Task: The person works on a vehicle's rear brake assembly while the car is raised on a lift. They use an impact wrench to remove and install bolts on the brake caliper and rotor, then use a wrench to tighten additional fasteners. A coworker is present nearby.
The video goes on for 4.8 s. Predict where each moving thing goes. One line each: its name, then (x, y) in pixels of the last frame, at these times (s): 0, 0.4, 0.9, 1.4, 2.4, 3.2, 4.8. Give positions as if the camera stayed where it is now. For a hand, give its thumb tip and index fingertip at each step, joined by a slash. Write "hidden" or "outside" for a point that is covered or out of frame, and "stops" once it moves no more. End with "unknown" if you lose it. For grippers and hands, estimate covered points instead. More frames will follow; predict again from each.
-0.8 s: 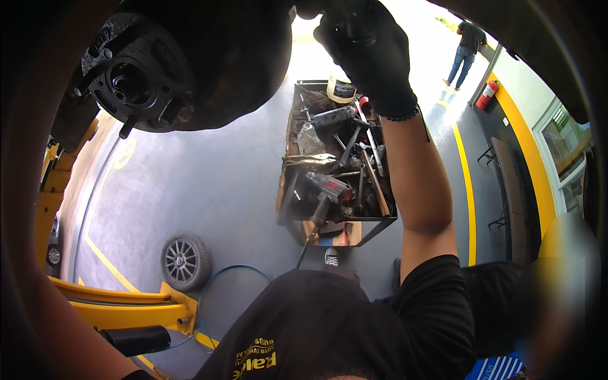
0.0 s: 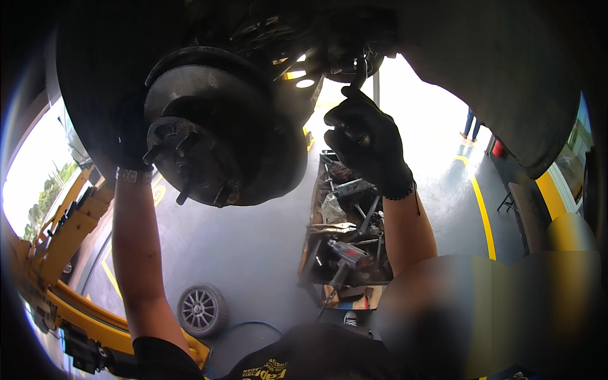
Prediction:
brake rotor and wheel hub assembly: (220, 133) (214, 133) (210, 131) (200, 131) (197, 130) (194, 129) (235, 125)
left hand: (154, 98)/(163, 84) (158, 128)/(169, 112) (125, 121)/(135, 105) (122, 113)/(126, 100) (119, 108)/(121, 97) (112, 98)/(113, 88) (240, 120)/(230, 85)
right hand: (326, 136)/(325, 118) (310, 131)/(312, 100) (295, 128)/(295, 97) (272, 144)/(286, 100) (268, 155)/(275, 92) (296, 109)/(300, 77) (320, 115)/(320, 104)

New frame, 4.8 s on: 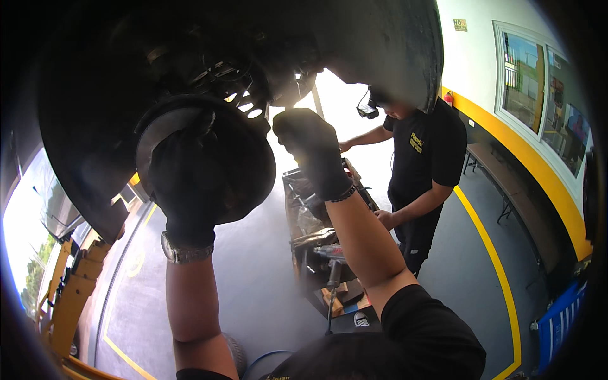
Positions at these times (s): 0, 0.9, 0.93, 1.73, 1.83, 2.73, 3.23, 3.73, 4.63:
brake rotor and wheel hub assembly: (207, 160) (203, 162) (203, 162) (207, 178) (207, 178) (207, 178) (207, 178) hidden hidden
left hand: (217, 149)/(205, 123) (251, 152)/(232, 126) (251, 151)/(230, 124) (279, 364)/(278, 369) (279, 379)/outside (298, 365)/(293, 361) outside outside unknown
right hand: (275, 133)/(273, 124) (290, 114)/(287, 127) (291, 111)/(288, 126) (412, 295)/(409, 297) (412, 304)/(409, 307) (338, 301)/(335, 301) (341, 294)/(336, 295) (344, 321)/(340, 322) outside

